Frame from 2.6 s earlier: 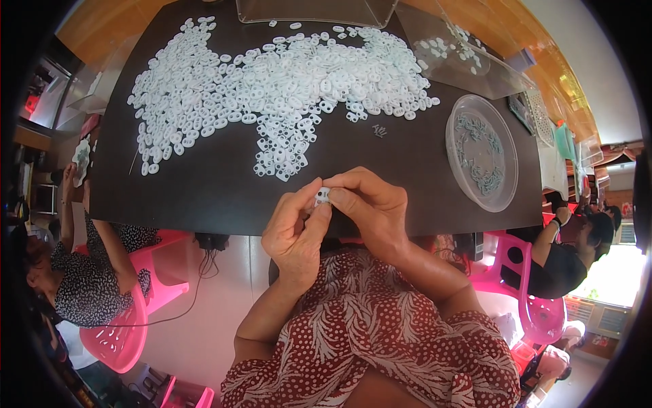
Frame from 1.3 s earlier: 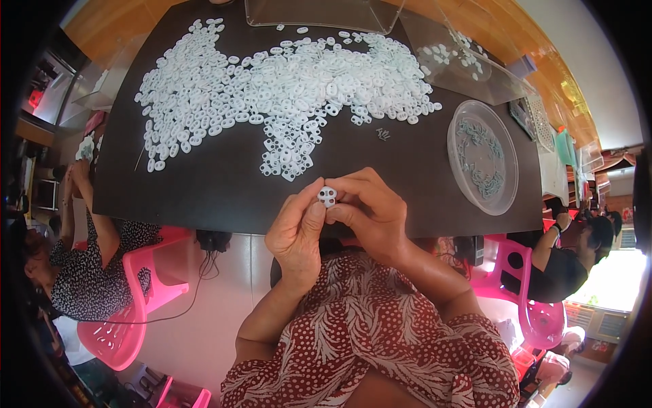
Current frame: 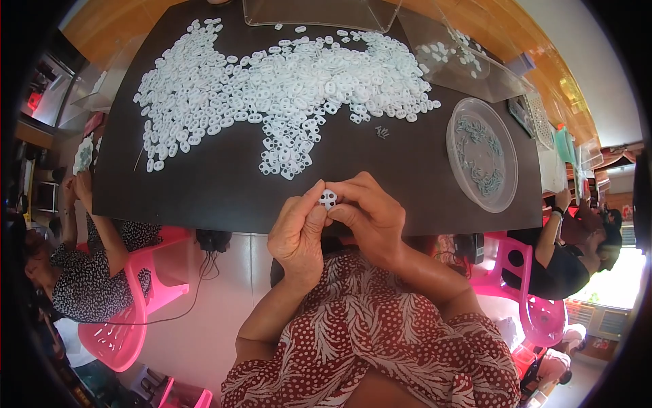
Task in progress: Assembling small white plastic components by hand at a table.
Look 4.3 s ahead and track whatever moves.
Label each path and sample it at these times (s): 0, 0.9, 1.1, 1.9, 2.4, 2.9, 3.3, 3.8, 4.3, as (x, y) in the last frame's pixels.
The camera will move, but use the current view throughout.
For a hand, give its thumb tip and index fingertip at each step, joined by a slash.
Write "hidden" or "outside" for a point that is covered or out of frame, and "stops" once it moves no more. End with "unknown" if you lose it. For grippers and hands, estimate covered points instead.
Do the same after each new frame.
white plastic buckle assembly: (328, 198) (324, 206) (324, 209) (324, 207) (322, 204) (378, 142) (461, 26) hidden hidden
left hand: (324, 205)/(321, 184) (314, 212)/(317, 193) (315, 215)/(317, 195) (314, 211)/(319, 197) (309, 207)/(316, 193) (294, 191)/(290, 172) (281, 168)/(279, 153) (292, 165)/(295, 150) (347, 137)/(350, 129)
right hand: (335, 208)/(331, 185) (329, 212)/(331, 192) (328, 212)/(331, 194) (325, 209)/(329, 194) (323, 207)/(327, 191) (383, 147)/(387, 134) (466, 26)/(467, 21) (455, 28)/(456, 21) (400, 99)/(399, 96)

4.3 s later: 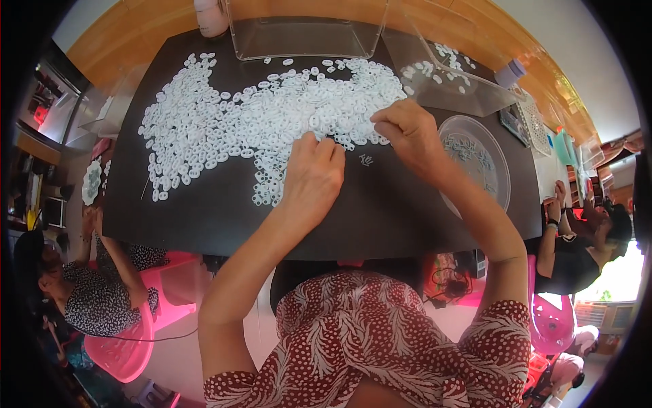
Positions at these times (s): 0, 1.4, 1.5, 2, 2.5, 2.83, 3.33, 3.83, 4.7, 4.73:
small white plastic frame piece: hidden hidden hidden (311, 205) (313, 210) (315, 213) (307, 213) (301, 211) (264, 214) (264, 214)
small metal wire clip: hidden hidden hidden (331, 193) (320, 209) (320, 211) (312, 210) (305, 210) (268, 208) (268, 208)
left hand: (331, 166)/(334, 159) (323, 206)/(320, 202) (323, 208)/(318, 203) (311, 205)/(311, 199) (313, 211)/(314, 205) (317, 215)/(316, 211) (309, 214)/(307, 211) (301, 213)/(302, 207) (260, 215)/(262, 211) (260, 215)/(262, 210)
right hand: (379, 126)/(378, 123) (371, 172)/(370, 171) (369, 173)/(369, 173) (342, 195)/(347, 190) (327, 211)/(327, 204) (324, 213)/(326, 208) (315, 210)/(316, 204) (312, 207)/(314, 206) (286, 187)/(276, 181) (286, 186)/(277, 180)

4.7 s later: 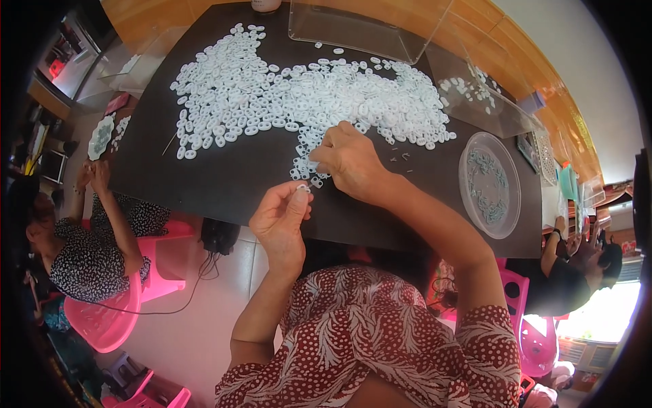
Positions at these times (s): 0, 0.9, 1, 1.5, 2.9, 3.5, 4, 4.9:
small white plastic frame piece: (304, 189) (341, 191) (346, 193) (349, 193) (359, 193) (358, 196) (356, 201) (357, 209)
small metal wire clip: (309, 184) (346, 186) (351, 188) (354, 188) hidden hidden hidden hidden
white oval plastic piece: hidden (353, 176) (356, 179) (356, 183) (360, 189) (359, 193) (358, 199) (358, 207)
left hand: (300, 189)/(301, 185) (343, 193)/(340, 182) (347, 195)/(345, 185) (352, 197)/(348, 184) (349, 192)/(351, 176) (352, 195)/(354, 181) (346, 202)/(348, 190) (345, 208)/(350, 198)
right hand: (323, 167)/(316, 160) (363, 174)/(354, 172) (366, 177)/(357, 173) (366, 182)/(358, 179) (361, 202)/(365, 184) (360, 207)/(364, 186) (358, 209)/(366, 189) (354, 214)/(365, 196)

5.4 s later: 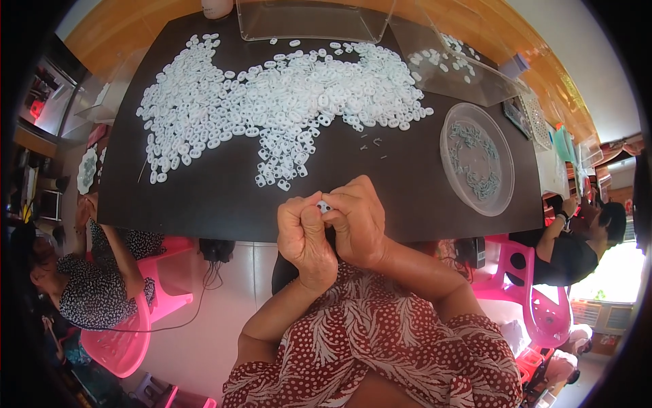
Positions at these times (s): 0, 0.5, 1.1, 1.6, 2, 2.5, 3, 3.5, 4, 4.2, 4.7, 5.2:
small white plastic frame piece: (324, 207) (413, 92) (452, 22) hidden hidden hidden hidden hidden hidden hidden hidden hidden
white oval plastic piece: (324, 206) (413, 91) (452, 22) hidden hidden hidden hidden hidden hidden hidden hidden hidden
small white plastic frame piece: hidden hidden hidden (341, 148) (333, 143) (331, 153) (329, 164) (334, 181) (337, 188) (337, 189) (325, 184) (325, 186)
small metal wire clip: hidden (378, 142) (378, 142) (378, 142) (378, 142) (378, 142) (377, 141) (344, 180) (343, 185) (342, 187) (330, 182) (328, 183)
left hand: (310, 209)/(318, 200) (300, 173)/(301, 160) (343, 147)/(346, 133) (325, 153)/(338, 136) (327, 162)/(341, 152) (324, 157)/(330, 155) (329, 168)/(330, 161) (336, 182)/(337, 178) (339, 189)/(340, 186) (338, 190)/(337, 190) (327, 186)/(329, 182) (327, 188)/(329, 184)
right hand: (324, 208)/(328, 195) (412, 103)/(416, 90) (452, 21)/(454, 18) (453, 31)/(451, 29) (433, 54)/(430, 48) (390, 143)/(389, 141) (383, 160)/(387, 160) (356, 183)/(353, 174) (348, 186)/(349, 179) (346, 188)/(347, 181) (338, 183)/(338, 179) (335, 181)/(337, 181)

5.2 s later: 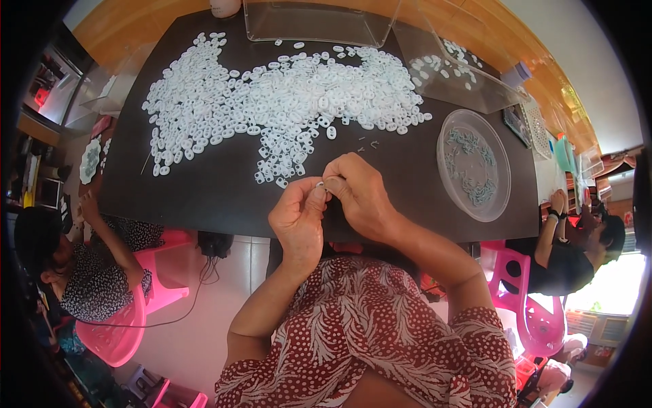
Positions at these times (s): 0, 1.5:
small white plastic frame piece: (321, 185) (307, 180)
white oval plastic piece: (331, 133) (321, 174)
left hand: (322, 187)/(325, 183) (305, 180)/(307, 175)
right hand: (330, 180)/(333, 181) (327, 173)/(318, 168)

